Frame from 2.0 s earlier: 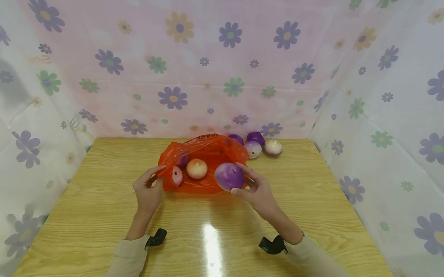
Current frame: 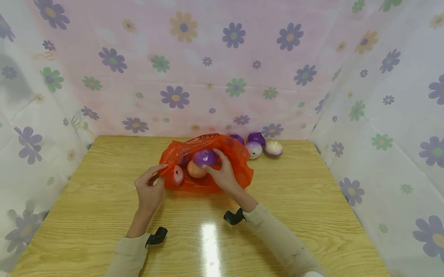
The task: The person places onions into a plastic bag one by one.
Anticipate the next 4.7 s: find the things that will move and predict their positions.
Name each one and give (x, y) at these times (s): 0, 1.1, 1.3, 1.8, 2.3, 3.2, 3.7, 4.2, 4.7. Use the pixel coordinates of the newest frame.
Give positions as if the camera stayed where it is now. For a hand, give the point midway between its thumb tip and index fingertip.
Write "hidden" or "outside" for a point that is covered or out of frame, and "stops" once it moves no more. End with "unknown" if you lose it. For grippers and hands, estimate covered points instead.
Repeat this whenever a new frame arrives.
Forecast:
right hand: (212, 157) (215, 150) (216, 151) (214, 154) (220, 151) (271, 150) (280, 158) (285, 154) (285, 152)

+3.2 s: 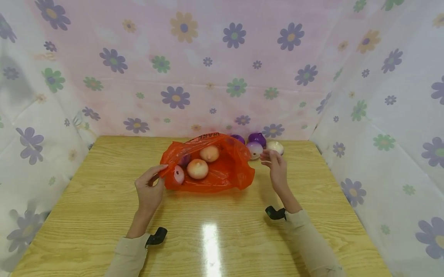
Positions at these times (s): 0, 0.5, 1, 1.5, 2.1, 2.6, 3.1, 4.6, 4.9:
cream and purple onion: (275, 148) (275, 148) (275, 148) (275, 148) (275, 149) (274, 150) (274, 152) (251, 154) (238, 158)
right hand: (271, 151) (281, 158) (286, 154) (286, 153) (284, 147) (279, 148) (280, 151) (259, 157) (247, 161)

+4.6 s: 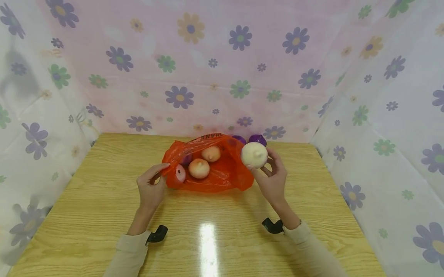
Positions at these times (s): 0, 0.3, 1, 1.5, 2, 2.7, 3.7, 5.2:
cream and purple onion: (255, 155) (242, 159) (210, 162) (212, 161) (216, 163) (218, 163) (222, 169) (222, 170)
right hand: (261, 158) (249, 162) (219, 161) (220, 159) (225, 161) (227, 161) (225, 162) (264, 151)

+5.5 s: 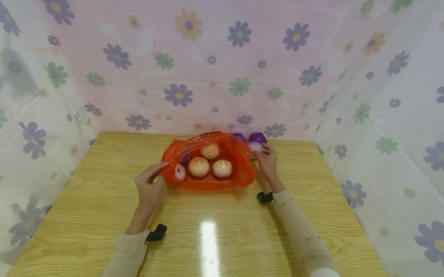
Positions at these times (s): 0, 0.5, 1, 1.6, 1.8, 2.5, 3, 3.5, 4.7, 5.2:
white and lilac onion: (255, 148) (254, 148) (256, 150) (262, 148) (263, 148) (253, 153) (220, 172) (209, 171) (205, 156) (198, 152)
right hand: (263, 148) (261, 147) (262, 149) (270, 148) (272, 147) (262, 150) (228, 165) (214, 164) (211, 151) (213, 147)

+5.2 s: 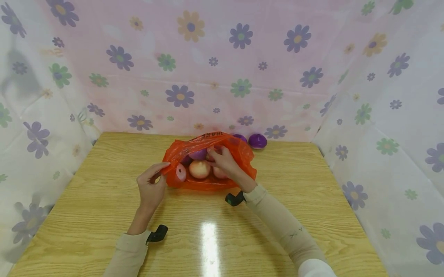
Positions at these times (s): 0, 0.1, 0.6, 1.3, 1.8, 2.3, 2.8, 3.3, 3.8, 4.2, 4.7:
right hand: (214, 147) (215, 148) (217, 151) (250, 142) (268, 151) (269, 150) (269, 144) (268, 139) (266, 141) stops

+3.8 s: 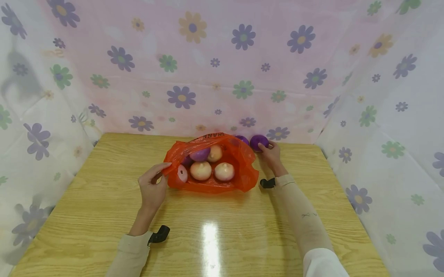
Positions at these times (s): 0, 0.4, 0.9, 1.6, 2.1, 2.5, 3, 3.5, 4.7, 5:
dark purple onion: (259, 143) (258, 144) (260, 146) (261, 146) (261, 145) (258, 145) (245, 153) (228, 162) (216, 161) (218, 158)
right hand: (268, 143) (266, 145) (269, 145) (270, 145) (271, 144) (270, 146) (256, 154) (240, 159) (225, 156) (227, 152)

